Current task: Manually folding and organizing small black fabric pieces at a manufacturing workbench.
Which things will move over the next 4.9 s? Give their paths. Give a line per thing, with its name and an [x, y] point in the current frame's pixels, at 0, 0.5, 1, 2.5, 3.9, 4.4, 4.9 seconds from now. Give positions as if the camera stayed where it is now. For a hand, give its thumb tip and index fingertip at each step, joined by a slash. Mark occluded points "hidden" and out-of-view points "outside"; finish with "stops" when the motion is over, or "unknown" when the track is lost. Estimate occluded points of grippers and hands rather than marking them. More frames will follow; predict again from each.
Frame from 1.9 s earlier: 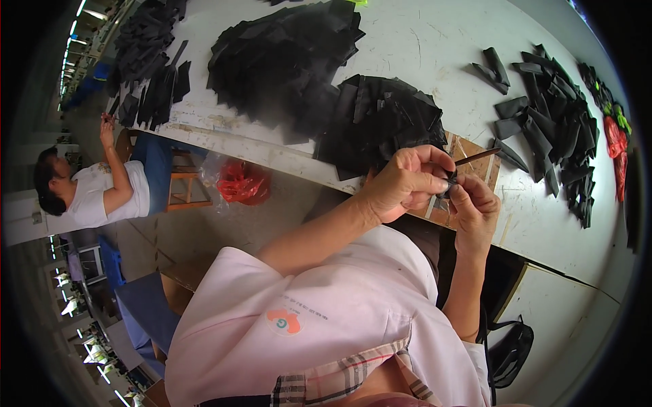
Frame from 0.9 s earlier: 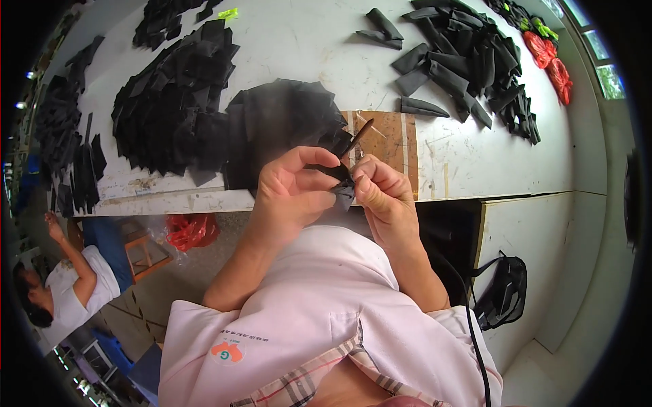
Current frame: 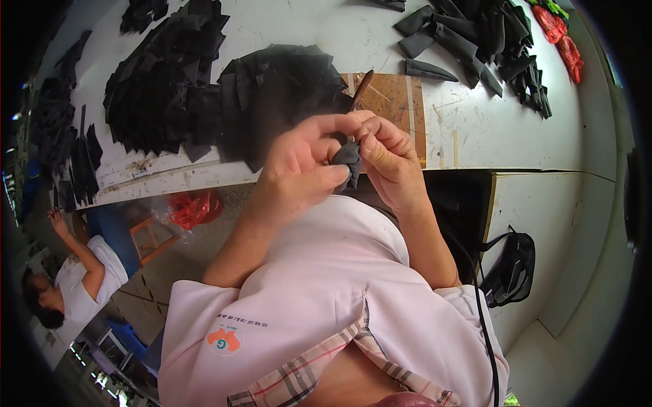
small black fabric sleeve: [347, 163] [358, 137] [352, 93] [378, 96] hidden hidden hidden
small black fabric sleeve: hidden hidden hidden hidden [308, 155] [314, 143] [312, 143]
left hand: [338, 165]/[348, 121] [347, 105]/[351, 99] [337, 80]/[348, 74] [382, 96]/[378, 79] [288, 148]/[291, 137] [270, 166]/[282, 149] [273, 163]/[283, 154]
right hand: [368, 137]/[359, 147] [373, 112]/[381, 121] [363, 81]/[363, 104] [353, 120]/[362, 121] [320, 141]/[308, 145] [328, 128]/[317, 131] [324, 129]/[313, 126]

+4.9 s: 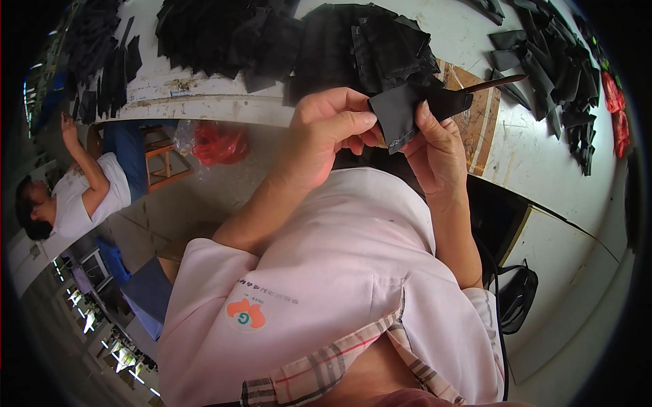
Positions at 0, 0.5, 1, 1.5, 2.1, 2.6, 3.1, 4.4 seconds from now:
small black fabric sleeve: [410, 110] [402, 106] [400, 105] [399, 101] [439, 117] [508, 165] [471, 58] [483, 95]
left hand: [368, 115]/[379, 109] [381, 118]/[380, 116] [387, 107]/[386, 98] [387, 99]/[392, 79] [426, 109]/[437, 98] [509, 129]/[534, 105] [447, 41]/[472, 44] [505, 100]/[505, 87]
right hand: [424, 102]/[409, 94] [408, 123]/[424, 130] [406, 116]/[408, 106] [422, 111]/[414, 115] [449, 126]/[453, 137] [545, 127]/[520, 137] [492, 67]/[478, 89] [450, 102]/[453, 108]

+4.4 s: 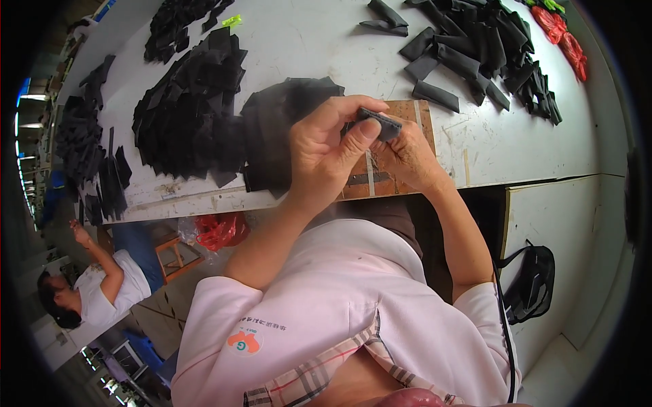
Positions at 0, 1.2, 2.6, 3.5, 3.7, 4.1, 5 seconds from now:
small black fabric sleeve: hidden hidden [348, 183] [373, 143] [370, 143] [359, 154] [369, 166]
left hand: [378, 126]/[379, 112] [413, 200]/[408, 158] [316, 175]/[332, 161] [348, 169]/[353, 166] [344, 164]/[347, 160] [347, 158]/[345, 150] [357, 167]/[361, 155]
right hand: [363, 142]/[372, 144] [476, 124]/[429, 78] [364, 171]/[363, 173] [347, 182]/[371, 155] [350, 177]/[371, 158] [369, 160]/[369, 153] [381, 153]/[382, 158]

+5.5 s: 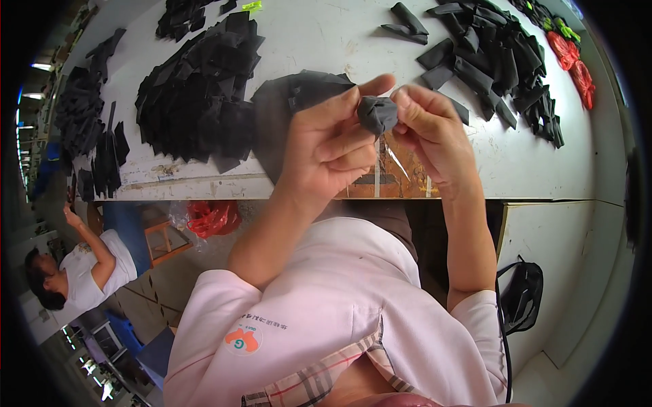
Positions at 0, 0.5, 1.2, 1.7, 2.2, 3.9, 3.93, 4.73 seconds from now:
small black fabric sleeve: [377, 114] [392, 125] [393, 117] [369, 119] hidden hidden hidden hidden
small black fabric sleeve: hidden hidden hidden hidden hidden [305, 130] [307, 129] [310, 114]
left hand: [357, 105]/[388, 94] [379, 122]/[382, 100] [407, 137]/[403, 130] [342, 98]/[359, 95] [308, 91]/[298, 86] [271, 105]/[281, 99] [273, 106]/[282, 100] [293, 125]/[293, 124]
right hand: [399, 93]/[394, 119] [401, 122]/[394, 110] [377, 145]/[379, 145] [369, 145]/[390, 145] [431, 121]/[407, 139] [312, 132]/[314, 127] [313, 134]/[315, 129] [329, 111]/[320, 102]

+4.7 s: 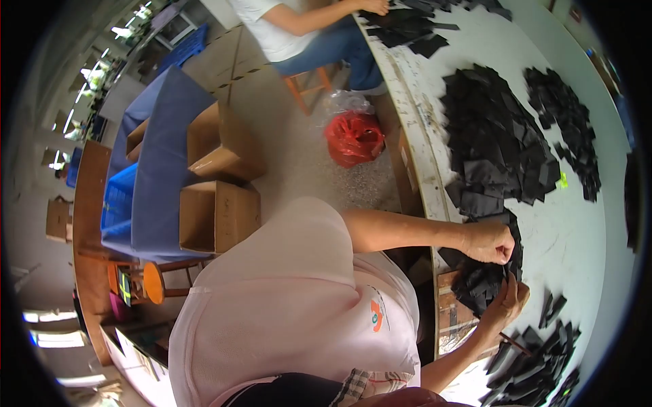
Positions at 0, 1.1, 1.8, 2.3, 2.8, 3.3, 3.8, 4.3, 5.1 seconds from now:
small black fabric sleeve: [506, 272] [471, 256] [475, 256] [481, 249] [483, 243] [491, 255] [475, 275] [500, 366] [505, 333]
left hand: [502, 263]/[501, 261] [459, 253]/[466, 253] [466, 260]/[463, 257] [475, 253]/[478, 239] [471, 235]/[474, 232] [480, 263]/[494, 251] [473, 272]/[477, 269] [516, 346]/[525, 359] [507, 327]/[513, 323]
right hand: [506, 282]/[512, 275] [471, 267]/[474, 257] [477, 257]/[478, 252] [485, 253]/[487, 246] [491, 244]/[484, 243] [497, 252]/[494, 243] [487, 279]/[482, 280] [519, 369]/[505, 365] [517, 334]/[505, 330]

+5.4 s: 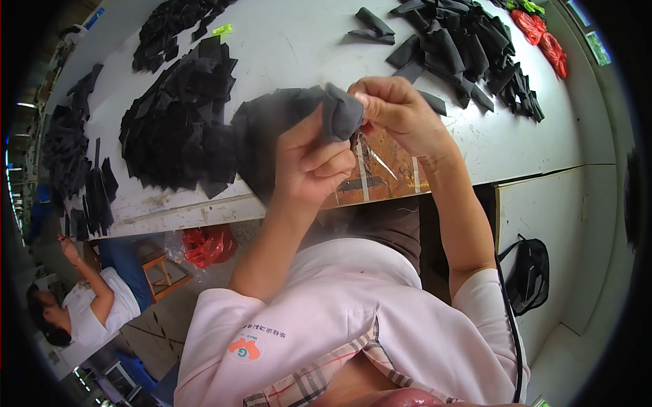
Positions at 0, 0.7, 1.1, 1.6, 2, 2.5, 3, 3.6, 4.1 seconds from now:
small black fabric sleeve: [341, 113] [347, 122] [380, 117] [364, 130] [345, 123] [429, 60] hidden hidden hidden
small black fabric sleeve: hidden hidden hidden hidden hidden hidden hidden [313, 156] [333, 163]
left hand: [318, 110]/[336, 105] [339, 127]/[338, 125] [379, 135]/[376, 123] [383, 131]/[380, 117] [303, 104]/[326, 99] [304, 91]/[309, 88] [297, 87]/[293, 82] [288, 153]/[296, 142] [308, 162]/[313, 154]
right hand: [351, 102]/[355, 124] [353, 149]/[377, 133] [363, 147]/[373, 144] [361, 149]/[370, 149] [356, 151]/[375, 147] [406, 87]/[394, 97] [381, 152]/[369, 169] [311, 170]/[312, 154] [328, 168]/[333, 164]

